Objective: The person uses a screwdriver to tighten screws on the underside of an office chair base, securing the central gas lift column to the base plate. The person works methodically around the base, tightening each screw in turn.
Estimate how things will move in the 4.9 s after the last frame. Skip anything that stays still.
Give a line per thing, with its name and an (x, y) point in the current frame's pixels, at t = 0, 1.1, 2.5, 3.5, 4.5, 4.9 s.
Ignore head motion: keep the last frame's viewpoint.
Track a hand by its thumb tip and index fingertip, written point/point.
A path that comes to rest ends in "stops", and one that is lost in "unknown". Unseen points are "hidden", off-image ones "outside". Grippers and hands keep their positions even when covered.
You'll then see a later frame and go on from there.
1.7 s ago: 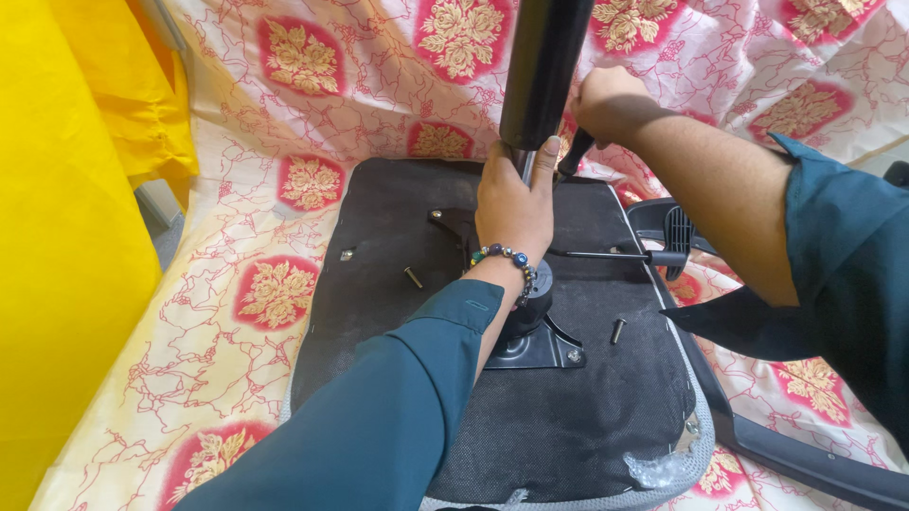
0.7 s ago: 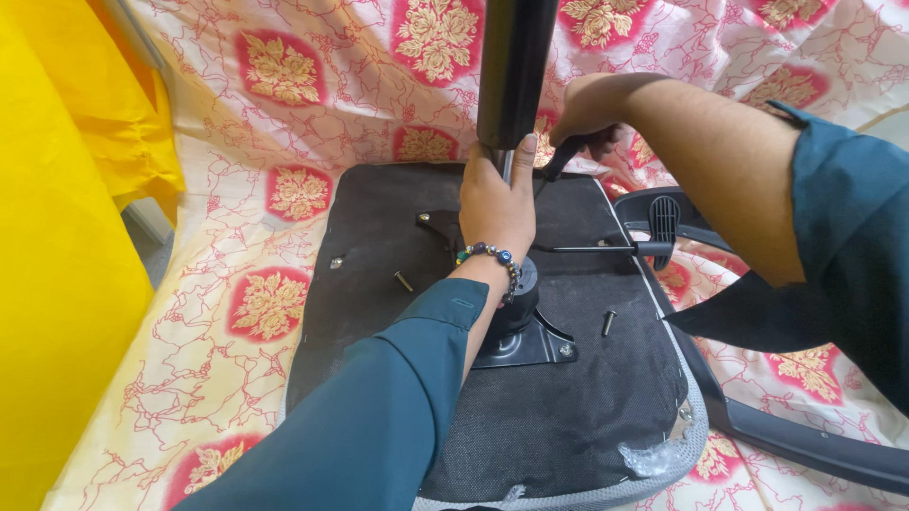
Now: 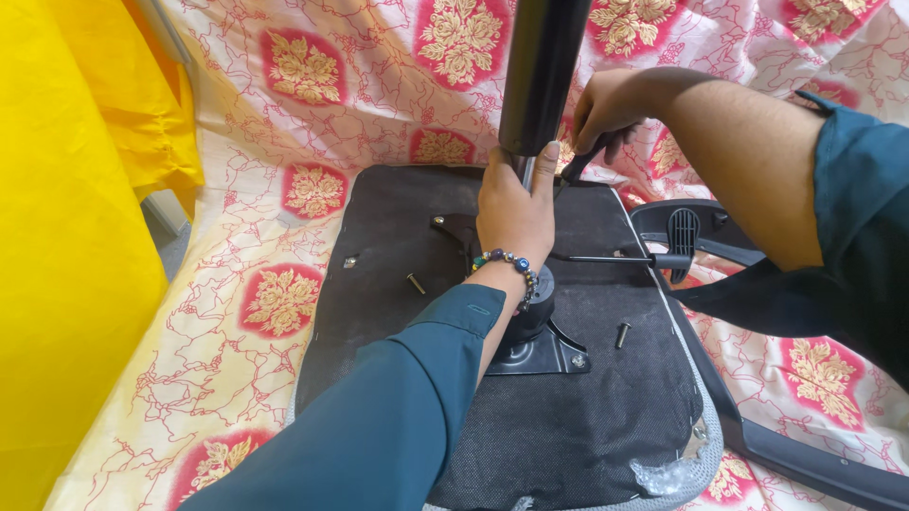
right hand: (586, 150)/(585, 149) (587, 143)/(596, 139) (587, 155)/(583, 143) (584, 151)/(608, 156) (542, 113)/(562, 107) (558, 145)/(553, 132)

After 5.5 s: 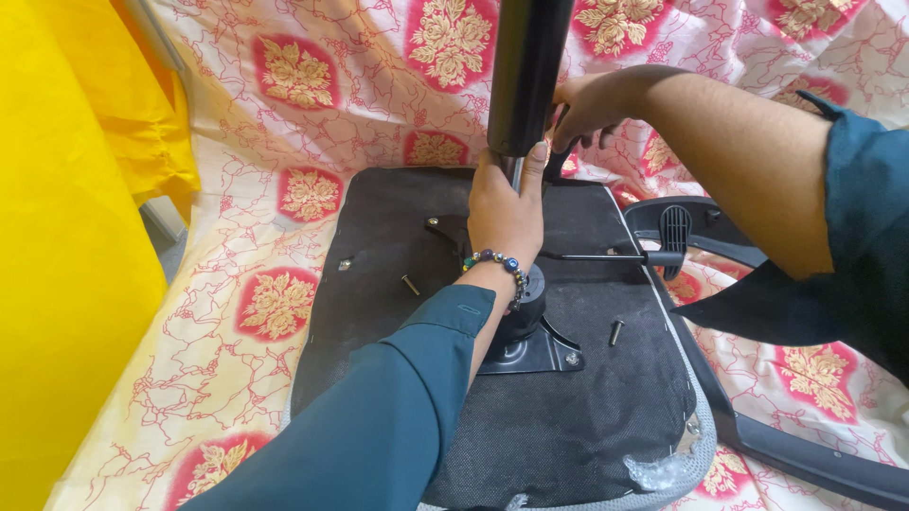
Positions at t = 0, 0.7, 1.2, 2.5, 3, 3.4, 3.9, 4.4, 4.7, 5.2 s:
black-handled screwdriver: (557, 159) (556, 148) (559, 146) (555, 157) (590, 161) (604, 181) (580, 159) (595, 161) (587, 165) (578, 183)
right hand: (559, 148)/(556, 134) (530, 122)/(552, 129) (544, 105)/(554, 109) (559, 153)/(567, 144) (599, 131)/(620, 156) (614, 180)/(620, 161) (591, 135)/(603, 130) (612, 147)/(616, 137) (595, 133)/(639, 158) (586, 152)/(612, 146)

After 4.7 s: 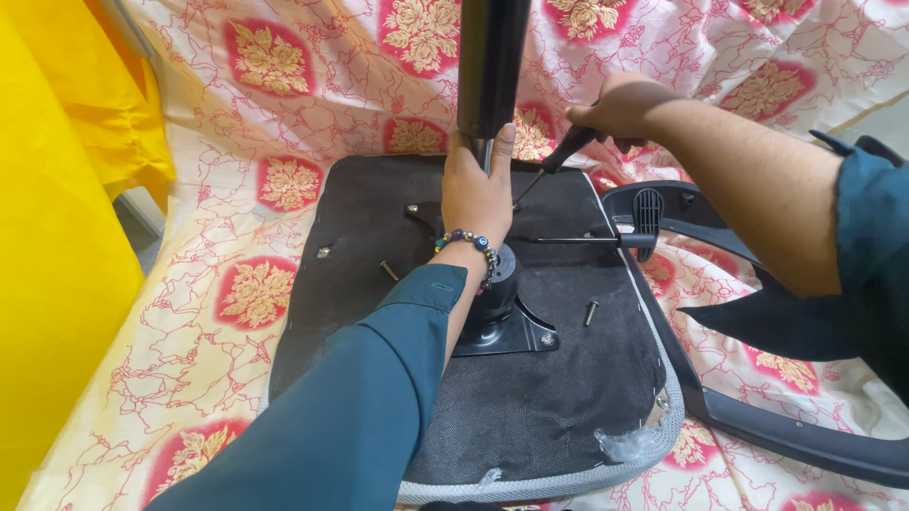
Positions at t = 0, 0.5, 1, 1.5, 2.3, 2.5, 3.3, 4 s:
black-handled screwdriver: (564, 149) (551, 165) (602, 193) (524, 196) (385, 152) (372, 154) (384, 150) (406, 145)
left hand: (510, 124)/(478, 124) (507, 127)/(478, 127) (487, 120)/(476, 131) (421, 233)/(407, 216) (393, 280)/(377, 244) (401, 284)/(384, 235) (399, 354)/(407, 258) (404, 345)/(410, 263)
right hand: (571, 117)/(613, 141) (557, 133)/(583, 128) (620, 144)/(647, 140) (554, 160)/(591, 147) (378, 124)/(398, 99) (366, 129)/(386, 102) (376, 123)/(397, 99) (400, 120)/(437, 115)

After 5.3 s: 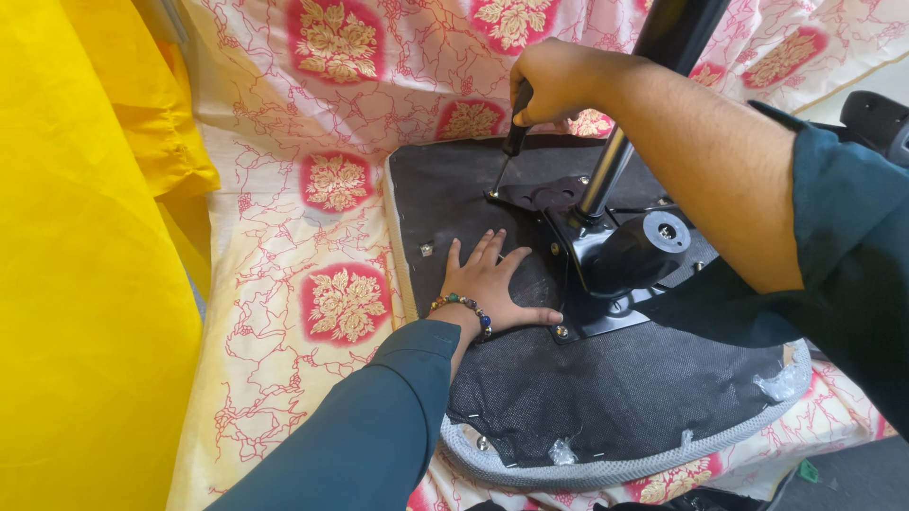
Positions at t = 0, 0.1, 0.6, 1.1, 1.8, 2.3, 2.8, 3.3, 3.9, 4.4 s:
black-handled screwdriver: (517, 131) (516, 133) (516, 128) (517, 134) (480, 158) (470, 178) (458, 182) (458, 182) (451, 183) (446, 178)
left hand: (558, 328)/(524, 251) (558, 327)/(524, 251) (556, 327)/(522, 251) (553, 320)/(522, 238) (461, 279)/(438, 246) (454, 281)/(426, 246) (453, 269)/(426, 243) (439, 254)/(420, 241) (435, 249)/(423, 245) (442, 232)/(427, 222)
right hand: (527, 124)/(525, 111) (514, 113)/(533, 111) (518, 119)/(526, 108) (504, 92)/(530, 82) (487, 134)/(514, 86) (466, 146)/(504, 85) (435, 204)/(445, 190) (436, 193)/(446, 183) (429, 199)/(439, 184) (413, 184)/(438, 177)

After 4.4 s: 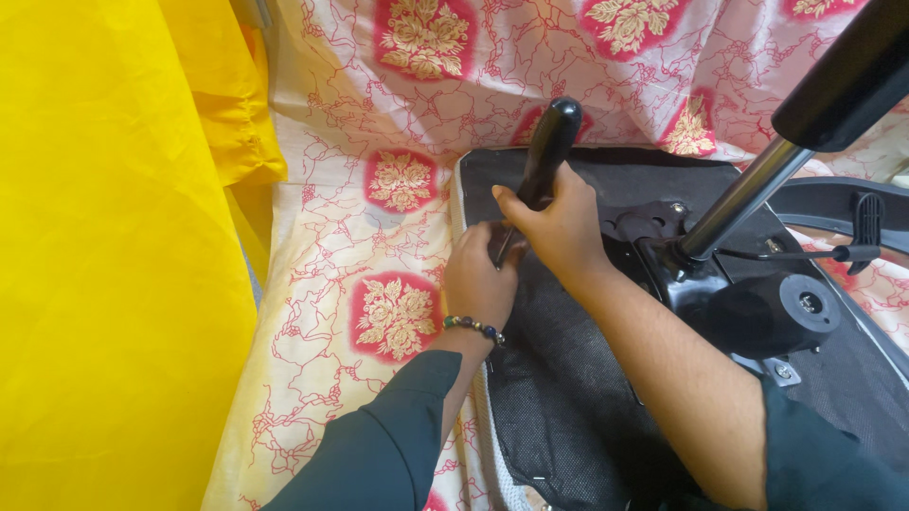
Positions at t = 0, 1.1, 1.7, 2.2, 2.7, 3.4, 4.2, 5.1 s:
black-handled screwdriver: (534, 187) (543, 189) (558, 171) (542, 180) (542, 181) (564, 153) (533, 170) (531, 190)
left hand: (520, 246)/(505, 233) (508, 243)/(521, 231) (502, 157)/(511, 134) (590, 134)/(582, 95) (595, 146)/(585, 107) (591, 133)/(585, 113) (495, 59)/(479, 34) (508, 279)/(502, 250)
right hand: (499, 193)/(526, 186) (515, 206)/(528, 178) (520, 189)/(544, 179) (508, 196)/(525, 178) (510, 196)/(527, 176) (600, 54)/(542, 58) (575, 127)/(519, 112) (533, 202)/(529, 160)

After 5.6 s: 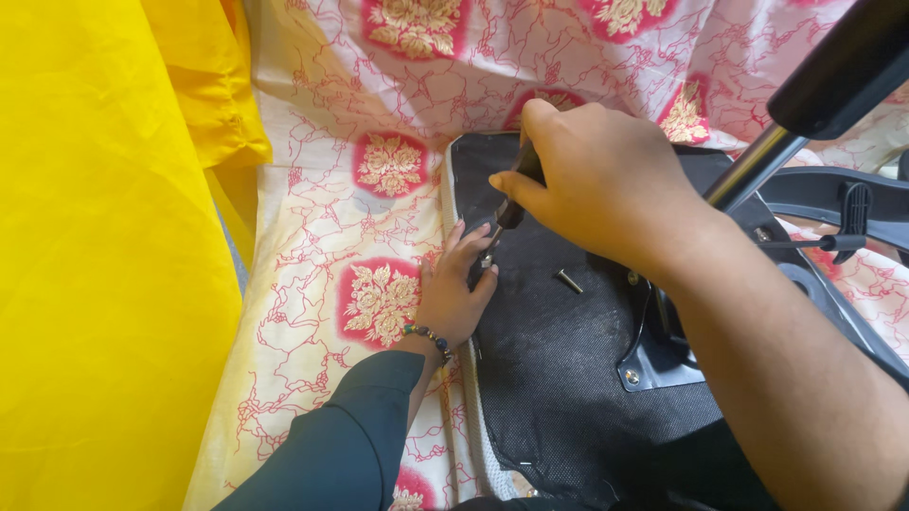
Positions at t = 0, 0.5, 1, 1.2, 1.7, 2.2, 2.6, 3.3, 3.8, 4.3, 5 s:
black-handled screwdriver: (523, 182) (573, 222) (724, 334) (740, 392) (726, 494) (723, 500) (716, 500) outside outside outside outside
left hand: (495, 272)/(494, 246) (486, 282)/(472, 246) (538, 447)/(522, 381) (543, 468)/(524, 380) (550, 504)/(538, 392) outside/(544, 419) outside/(544, 414) outside/(581, 495) (576, 470)/(575, 474) (569, 443)/(545, 457) (568, 436)/(554, 480)
right hand: (505, 178)/(546, 149) (576, 208)/(610, 141) (783, 312)/(785, 287) (817, 388)/(814, 341) (766, 507)/(782, 438) outside/(776, 441) outside/(767, 448) outside/(635, 503) outside/(603, 463) outside outside

